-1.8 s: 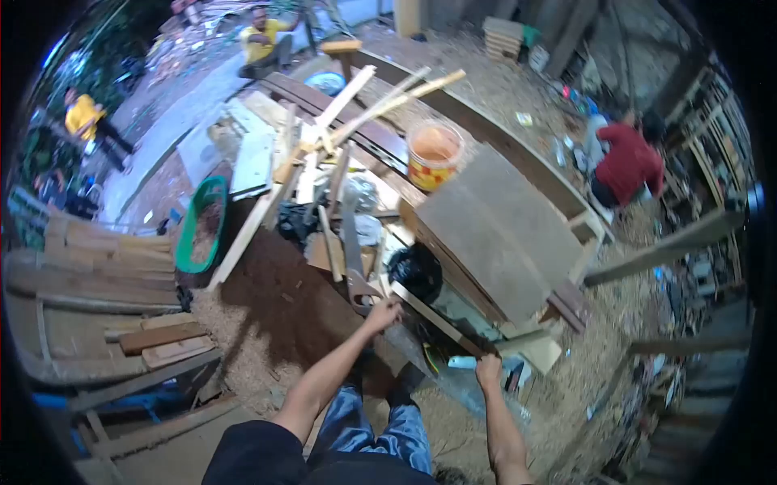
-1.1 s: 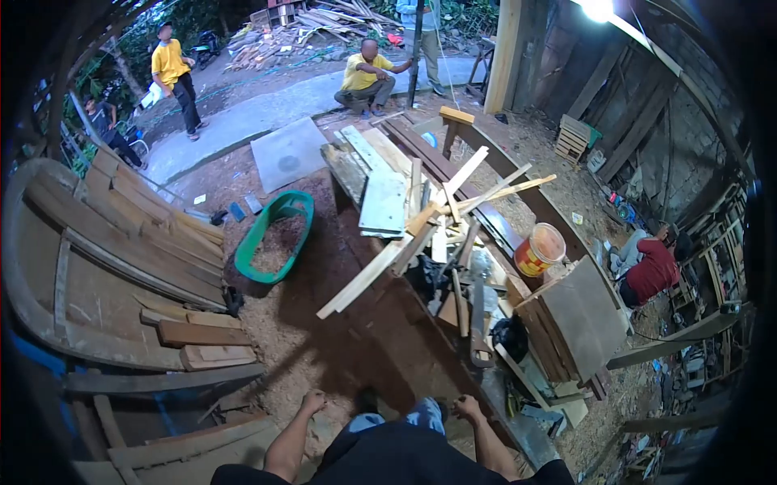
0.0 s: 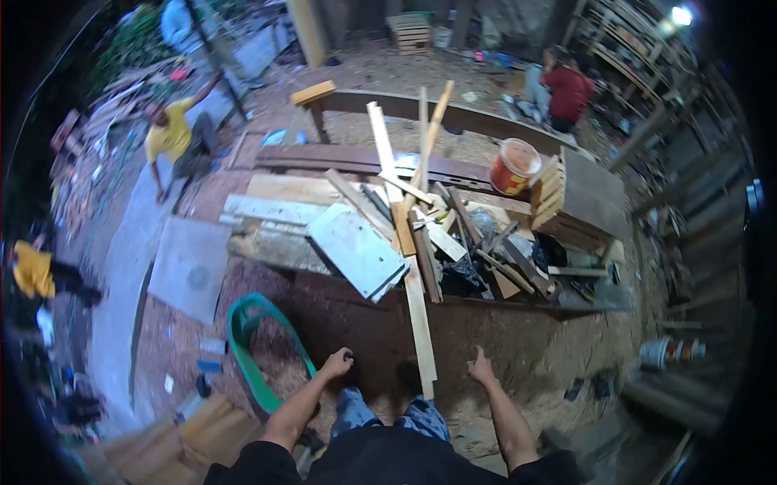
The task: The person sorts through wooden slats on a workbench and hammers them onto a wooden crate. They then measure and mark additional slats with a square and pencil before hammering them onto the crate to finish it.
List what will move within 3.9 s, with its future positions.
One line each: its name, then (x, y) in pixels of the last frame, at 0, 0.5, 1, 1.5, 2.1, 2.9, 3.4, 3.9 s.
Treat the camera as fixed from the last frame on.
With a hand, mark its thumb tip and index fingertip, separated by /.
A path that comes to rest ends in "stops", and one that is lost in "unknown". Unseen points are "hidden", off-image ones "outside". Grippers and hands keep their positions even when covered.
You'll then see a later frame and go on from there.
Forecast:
pale wooden slat: (407, 188) (407, 188) (407, 188) (407, 188) (407, 188) (412, 192) (409, 203) (446, 276)
dark brown wooden batten: (426, 261) (426, 261) (422, 250) (420, 251) (413, 249) stops
left hand: (352, 360)/(350, 353) (362, 261)/(365, 250) (404, 226)/(416, 211) (410, 217)/(421, 213) (409, 213)/(414, 213) (392, 181)/(399, 176) (389, 178)/(390, 172) (430, 235)/(428, 236)
right hand: (469, 362)/(479, 345) (460, 317)/(473, 298) (440, 269)/(451, 263) (423, 271)/(439, 261) (422, 260)/(431, 257) (428, 201)/(430, 192) (434, 217)/(438, 214) (471, 308)/(475, 308)

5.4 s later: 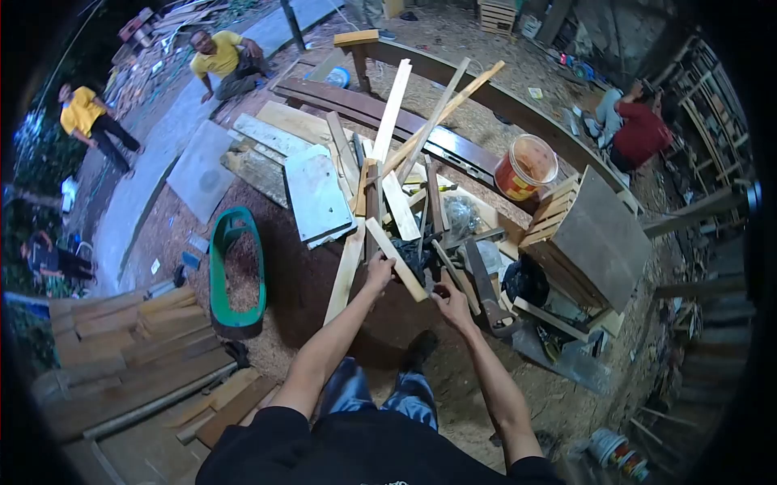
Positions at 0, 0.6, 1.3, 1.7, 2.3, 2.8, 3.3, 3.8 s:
pale wooden slat: (396, 258) (390, 207) (402, 197) (405, 198) (415, 188) (442, 184) (506, 262) (556, 293)
short wooden slat: (415, 196) (415, 196) (415, 196) (433, 172) (441, 185) (475, 218) (517, 315) (559, 350)
left hand: (395, 257)/(393, 257) (396, 221)/(383, 212) (401, 206)/(398, 196) (403, 206)/(401, 196) (413, 194)/(410, 186) (452, 201)/(445, 197) (490, 279)/(490, 269) (546, 315)/(541, 308)
right hand: (432, 293)/(437, 286) (450, 223)/(451, 217) (427, 190)/(426, 183) (436, 189)/(435, 188) (463, 179)/(461, 176) (500, 242)/(499, 224) (530, 342)/(539, 328) (562, 378)/(573, 367)

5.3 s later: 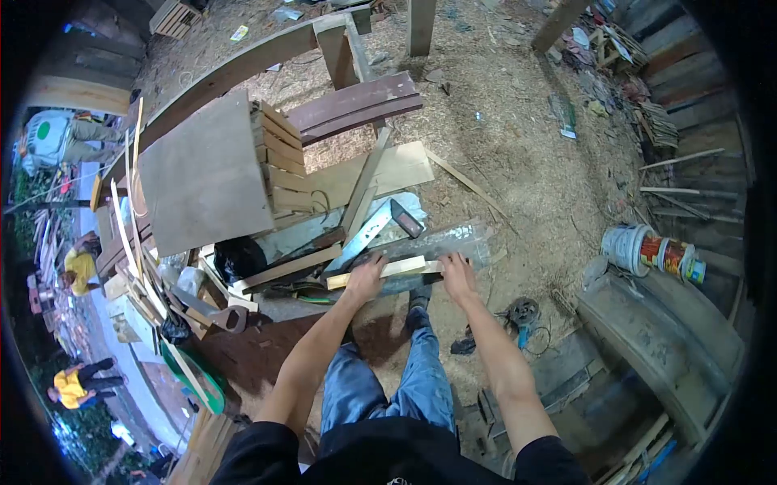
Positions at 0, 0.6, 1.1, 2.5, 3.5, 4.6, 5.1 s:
pale wooden slat: (376, 272) (370, 280) (263, 308) (174, 230) (198, 232) (188, 257) (190, 253)
short wooden slat: (420, 269) (434, 257) stops
slatted wooden crate with plywood base: (221, 172) (221, 172) (221, 172) (221, 172) (201, 183) (176, 210) (176, 210)
left hand: (383, 279)/(387, 263) (383, 289)/(379, 268) (233, 311)/(233, 304) (146, 214)/(151, 209) (165, 244)/(168, 241) (161, 231)/(162, 223) (160, 226)/(160, 216)
right hand: (448, 270)/(443, 260) (419, 278)/(417, 256) (315, 298)/(326, 283) (202, 243)/(205, 248) (238, 216)/(240, 220) (220, 291)/(224, 291) (227, 289)/(230, 287)

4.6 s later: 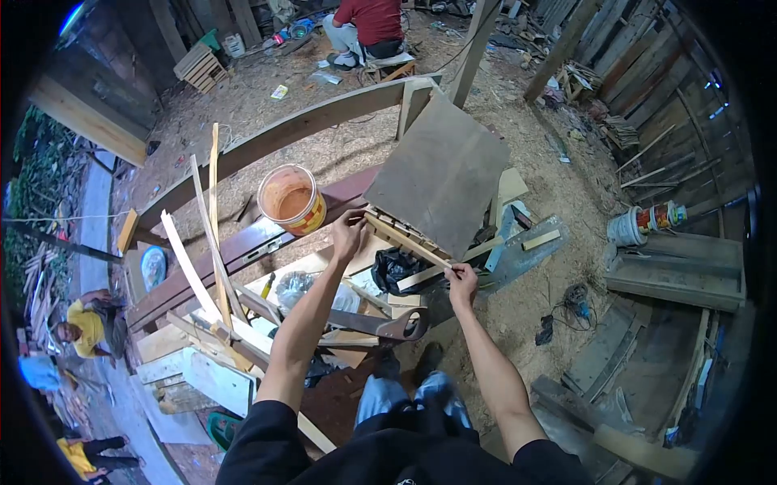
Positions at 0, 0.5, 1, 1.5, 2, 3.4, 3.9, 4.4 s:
pale wooden slat: (407, 241) (410, 236) (409, 236) (423, 236) (426, 228) (490, 205) (529, 151) (516, 143)
slatted wooden crate with plywood base: (435, 184) (435, 184) (435, 184) (435, 184) (435, 184) (454, 165) (487, 166) (461, 175)
left hand: (364, 219)/(364, 211) (366, 211)/(364, 203) (367, 214)/(368, 207) (423, 217)/(431, 212) (412, 207)/(422, 198) (410, 199)/(390, 187) (453, 158)/(429, 155) (436, 130)/(404, 140)
right hand: (447, 269)/(451, 267) (453, 265)/(455, 263) (445, 263)/(452, 254) (427, 258)/(438, 248) (433, 255)/(441, 248) (473, 220)/(485, 219) (520, 168)/(526, 158) (511, 152)/(511, 149)

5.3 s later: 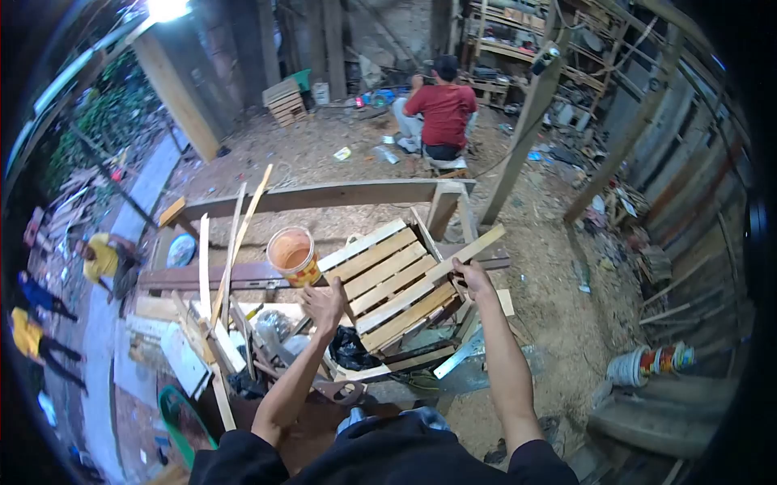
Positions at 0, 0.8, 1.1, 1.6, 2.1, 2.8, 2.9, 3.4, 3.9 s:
pale wooden slat: (465, 253) (457, 261) (466, 246) (454, 247) (454, 245) (451, 248) (451, 248) (446, 250) (454, 248)
left hand: (337, 280)/(308, 280) (350, 267)/(332, 258) (412, 270)/(405, 250) (418, 267)/(414, 253) (420, 267)/(412, 259) (418, 269)/(411, 260) (416, 269)/(409, 262) (408, 272)/(404, 263) (418, 270)/(412, 261)
right hand: (453, 259)/(453, 259) (444, 264)/(442, 265) (452, 245)/(454, 246) (453, 246)/(454, 248) (451, 246)/(450, 245) (455, 248)/(455, 246) (455, 249)/(455, 249) (473, 246)/(488, 239) (479, 239)/(487, 230)

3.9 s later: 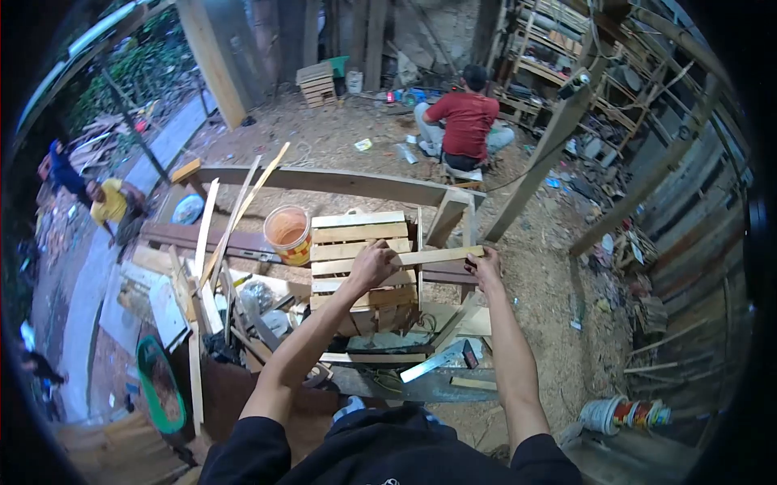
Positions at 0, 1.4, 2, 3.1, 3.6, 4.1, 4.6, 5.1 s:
left hand: (397, 268)/(392, 259) (398, 262)/(399, 257) (401, 261)/(398, 259) (398, 268)/(397, 257) (399, 268)/(397, 258) (410, 266)/(408, 254) (403, 261)/(405, 252) (394, 260)/(393, 257)
right hand: (468, 251)/(478, 244) (412, 264)/(412, 251) (418, 262)/(415, 250) (479, 252)/(483, 240) (481, 252)/(482, 248) (487, 247)/(489, 244) (488, 246)/(488, 243) (476, 244)/(476, 244)

